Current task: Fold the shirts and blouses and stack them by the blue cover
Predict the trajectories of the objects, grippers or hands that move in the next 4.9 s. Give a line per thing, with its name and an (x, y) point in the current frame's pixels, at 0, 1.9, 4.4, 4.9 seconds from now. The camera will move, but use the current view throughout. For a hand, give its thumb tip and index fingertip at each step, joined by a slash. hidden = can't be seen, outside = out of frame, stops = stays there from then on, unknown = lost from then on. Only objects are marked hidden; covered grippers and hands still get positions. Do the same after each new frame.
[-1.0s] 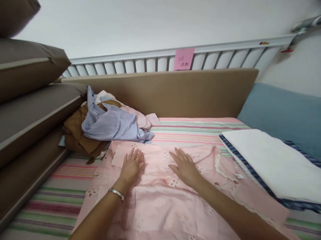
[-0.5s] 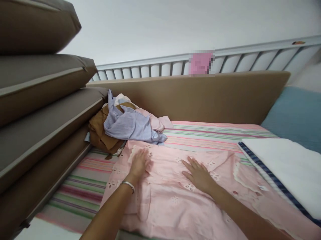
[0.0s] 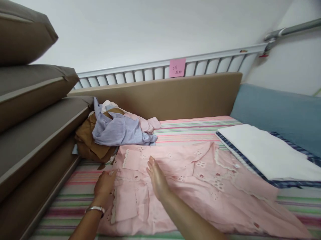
pink eyelet blouse: (186, 190) (218, 184) (184, 188) (187, 190)
left hand: (116, 170)/(111, 176) (192, 166)/(186, 160) unknown

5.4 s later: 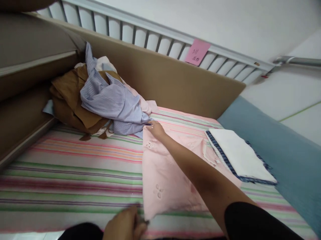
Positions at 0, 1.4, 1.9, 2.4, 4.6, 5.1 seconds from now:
pink eyelet blouse: (176, 173) (185, 172) (188, 171) (182, 173) (173, 183) (169, 182)
right hand: (148, 127)/(148, 124) (247, 193)/(242, 192) unknown

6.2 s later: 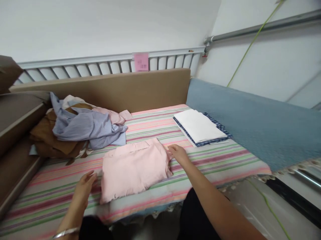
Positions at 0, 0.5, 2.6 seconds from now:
pink eyelet blouse: (135, 169) (138, 166) (145, 163)
left hand: (98, 175)/(96, 172) (105, 200)/(103, 202) (111, 149)/(109, 148)
right hand: (168, 149)/(167, 150) (167, 175)/(167, 174) (169, 154)/(167, 150)

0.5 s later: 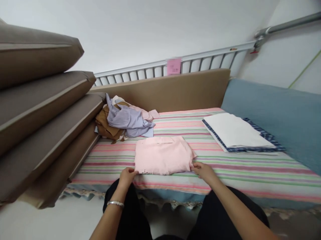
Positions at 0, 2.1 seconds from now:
pink eyelet blouse: (164, 155) (170, 153)
left hand: (138, 170)/(136, 172) (144, 136)/(143, 135)
right hand: (191, 167)/(191, 167) (196, 148)/(194, 146)

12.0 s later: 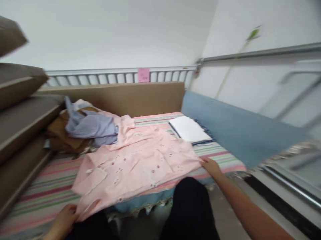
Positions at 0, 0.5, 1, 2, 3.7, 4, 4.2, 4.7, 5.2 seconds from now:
pink eyelet blouse: (138, 163) (134, 160) (140, 163) hidden (146, 164) (145, 161) (146, 160) (144, 157) (143, 157)
right hand: (203, 162)/(200, 163) (207, 164)/(204, 163) (188, 159)/(186, 156) (203, 203)/(192, 203) (196, 161)/(194, 161) (183, 151)/(185, 154) (185, 146)/(189, 151) (176, 149)/(176, 146) (131, 213)/(133, 210)

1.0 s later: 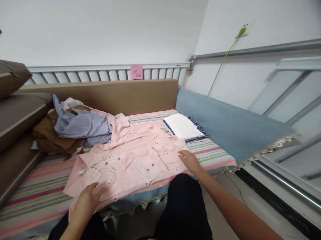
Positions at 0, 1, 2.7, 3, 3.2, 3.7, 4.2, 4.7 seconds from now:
pink eyelet blouse: (133, 162) hidden (139, 163) (138, 160) (139, 159) (136, 156) (136, 156) (133, 159)
right hand: (181, 156)/(178, 153) (194, 198)/(183, 199) (188, 157)/(186, 157) (176, 148)/(178, 151) (177, 143)/(181, 148) (168, 146)/(169, 144) (124, 213)/(127, 210) (132, 194)/(129, 193)

